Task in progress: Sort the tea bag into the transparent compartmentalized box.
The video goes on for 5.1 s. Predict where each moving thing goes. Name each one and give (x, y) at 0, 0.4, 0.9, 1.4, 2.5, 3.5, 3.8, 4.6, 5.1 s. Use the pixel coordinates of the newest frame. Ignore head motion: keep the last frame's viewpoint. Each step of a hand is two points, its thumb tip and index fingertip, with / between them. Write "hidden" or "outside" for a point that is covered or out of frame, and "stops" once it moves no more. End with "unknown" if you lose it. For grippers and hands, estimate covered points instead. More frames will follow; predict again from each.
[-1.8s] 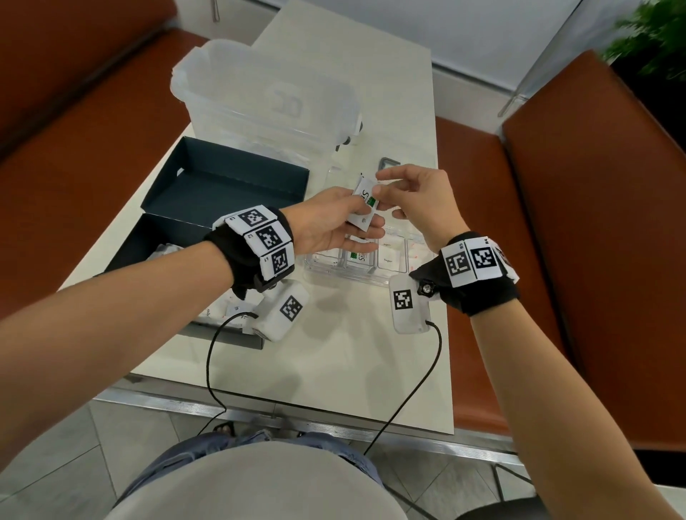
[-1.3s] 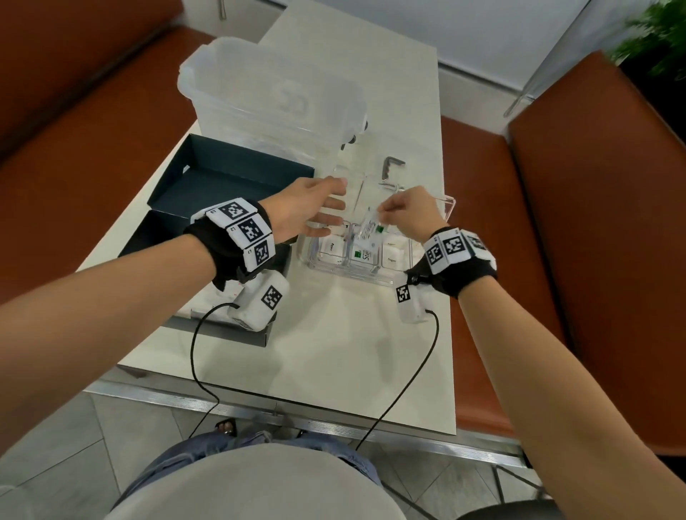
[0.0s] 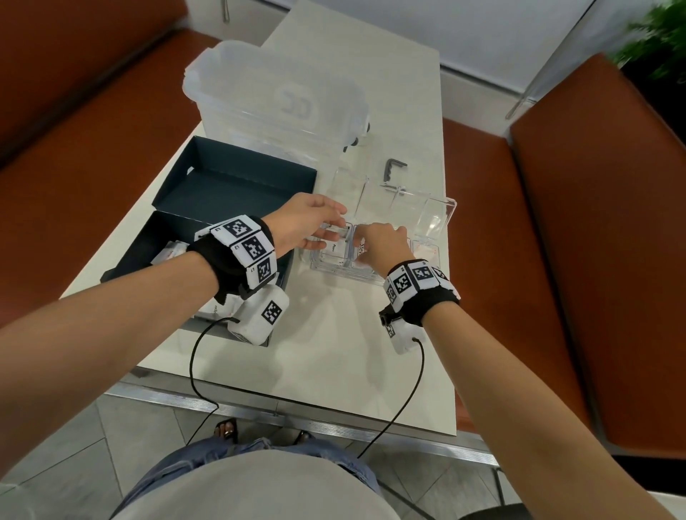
bunch of white sachets: hidden hidden hidden hidden hidden (285, 175) (326, 177) (290, 182) (284, 185)
white sachet with dark print: hidden hidden hidden hidden hidden (286, 190) (335, 195) (336, 238) (332, 245)
left hand: (341, 215)/(348, 213) (317, 207)/(326, 204) (192, 209)/(191, 201) (151, 244)/(147, 224) (142, 243)/(140, 245) (294, 150)/(319, 163) (339, 179)/(347, 179) (305, 180)/(304, 174) (299, 183)/(297, 176)
right hand: (362, 254)/(355, 244) (372, 238)/(359, 235) (230, 250)/(221, 245) (214, 315)/(197, 268) (203, 313)/(209, 295) (291, 177)/(294, 179) (340, 184)/(358, 182) (345, 216)/(342, 216) (354, 227)/(338, 232)

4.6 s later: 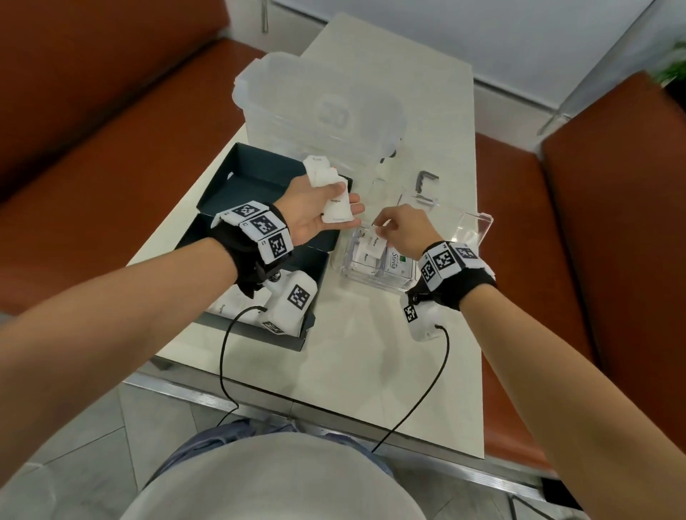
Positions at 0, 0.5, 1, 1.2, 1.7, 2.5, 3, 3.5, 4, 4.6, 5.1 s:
bunch of white sachets: (330, 191) (325, 193) (331, 197) (338, 199) (364, 189) (387, 204) (379, 203) (392, 211) (389, 199) stops
white paper sachet: hidden hidden hidden hidden (396, 212) (430, 263) (427, 264) (429, 269) (429, 269) (429, 269) hidden
white paper sachet: hidden hidden hidden hidden hidden hidden hidden hidden (416, 225) (440, 251) (432, 265)
left hand: (345, 190)/(344, 184) (339, 192)/(338, 185) (339, 181)/(346, 190) (338, 198)/(347, 191) (385, 207)/(384, 194) (404, 207)/(403, 207) (396, 206)/(393, 206) (393, 203)/(403, 209) (409, 216)/(409, 206) (397, 205)/(402, 204) (399, 208)/(403, 206)
right hand: (380, 227)/(376, 227) (388, 238)/(371, 242) (370, 243)/(372, 242) (376, 205)/(377, 207) (395, 209)/(401, 198) (440, 252)/(435, 250) (431, 271)/(428, 262) (432, 266)/(424, 262) (419, 219)/(426, 210) (456, 241)/(448, 235) (450, 247)/(440, 247)

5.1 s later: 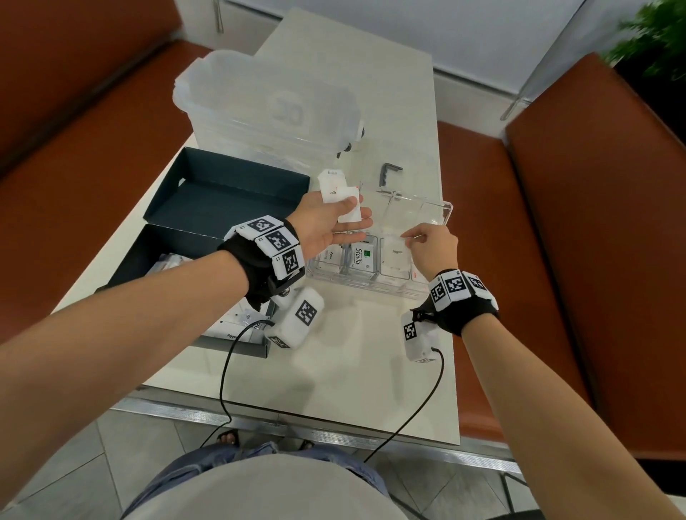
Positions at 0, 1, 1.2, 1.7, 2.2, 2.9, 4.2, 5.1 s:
bunch of white sachets: (341, 195) (345, 200) (357, 206) (380, 204) (372, 200) (360, 198) (422, 266) (422, 266)
white paper sachet: hidden hidden hidden (396, 192) (399, 212) (393, 259) stops
left hand: (354, 202)/(360, 200) (362, 210)/(363, 204) (375, 221)/(375, 212) (395, 216)/(393, 215) (384, 208)/(385, 206) (355, 181)/(359, 194) (425, 228)/(427, 225) (403, 222)/(406, 219)
right hand: (413, 238)/(403, 238) (396, 260)/(391, 253) (398, 205)/(394, 203) (394, 195)/(396, 190) (399, 198)/(396, 191) (397, 252)/(394, 248) (438, 250)/(436, 249) (432, 246)/(421, 243)

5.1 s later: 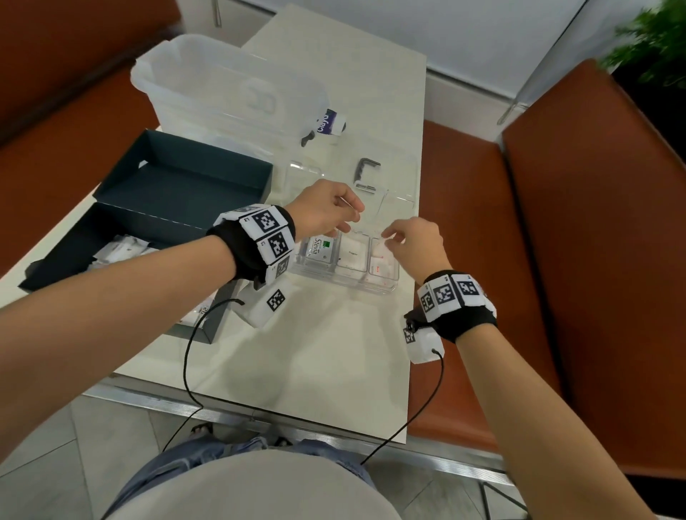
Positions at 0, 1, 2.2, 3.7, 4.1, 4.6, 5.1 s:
bunch of white sachets with red print: hidden hidden hidden (199, 191) (301, 201) (320, 204) (309, 209)
white paper sachet: hidden hidden hidden hidden hidden (357, 216) (353, 248)
left hand: (356, 211)/(362, 208) (97, 220)/(91, 198) (95, 225)/(94, 222) (189, 124)/(244, 179) (304, 201)/(321, 193) (345, 212)/(341, 196) (330, 215)/(325, 200)
right hand: (392, 239)/(383, 236) (152, 268)/(161, 241) (86, 258)/(103, 268) (199, 160)/(187, 172) (331, 171)/(318, 171) (370, 217)/(372, 208) (367, 240)/(365, 234)

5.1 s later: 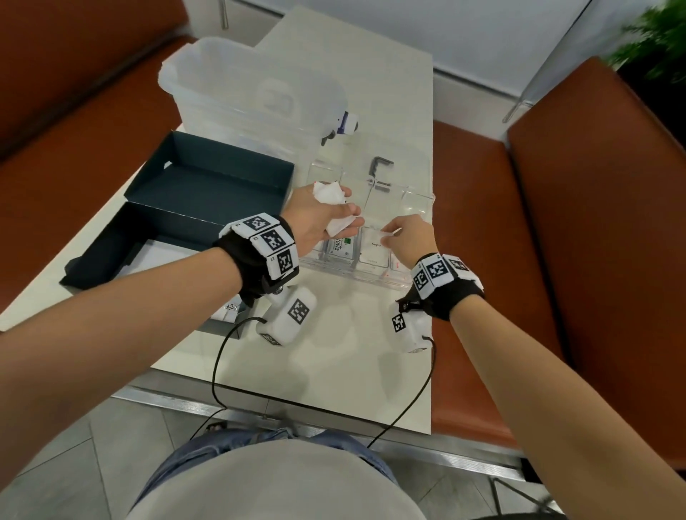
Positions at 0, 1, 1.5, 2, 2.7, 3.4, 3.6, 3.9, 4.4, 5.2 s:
white paper sachet: hidden hidden (374, 197) (375, 245) (372, 249) stops
white sachet with dark print: hidden hidden hidden hidden hidden hidden hidden hidden (377, 195) (356, 202)
left hand: (355, 212)/(348, 197) (343, 195)/(355, 191) (362, 210)/(360, 199) (356, 209)/(358, 198) (350, 210)/(352, 199) (348, 206)/(349, 198) (343, 184)/(350, 198) (340, 203)/(358, 208) (346, 209)/(346, 201) (355, 219)/(362, 204)
right hand: (387, 237)/(385, 231) (360, 197)/(371, 198) (394, 197)/(393, 194) (388, 235)/(383, 235) (367, 258)/(371, 243) (365, 251)/(364, 247) (368, 235)/(367, 235) (347, 202)/(355, 198) (396, 197)/(396, 192) (369, 197)/(371, 190)

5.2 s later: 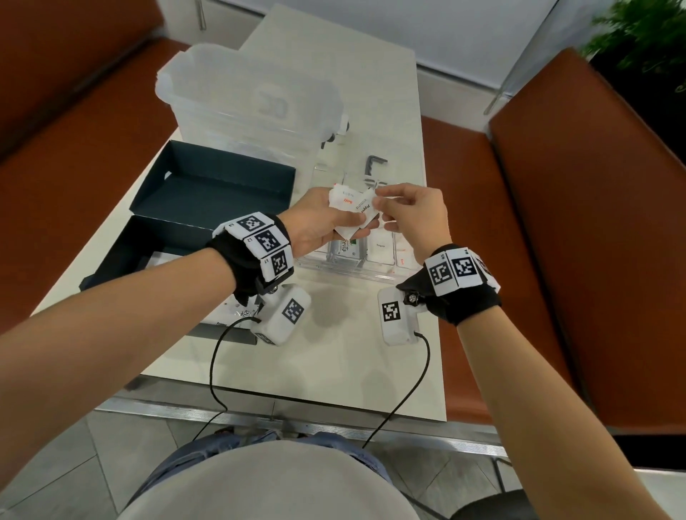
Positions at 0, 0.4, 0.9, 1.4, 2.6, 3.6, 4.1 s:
bunch of white sachets with red print: (347, 207) (285, 172) (267, 182) (277, 191) (314, 198) (329, 195) (338, 198)
white sachet with dark print: (368, 205) (333, 200) (314, 241) stops
left hand: (365, 221)/(369, 206) (307, 183)/(309, 172) (288, 190)/(290, 180) (289, 175)/(295, 182) (303, 184)/(319, 195) (314, 161)/(336, 191) (329, 164)/(347, 201)
right hand: (377, 198)/(378, 192) (346, 189)/(347, 185) (322, 229)/(317, 229) (319, 243)/(312, 238) (331, 192)/(333, 186) (351, 194)/(348, 193) (348, 199)/(344, 200)

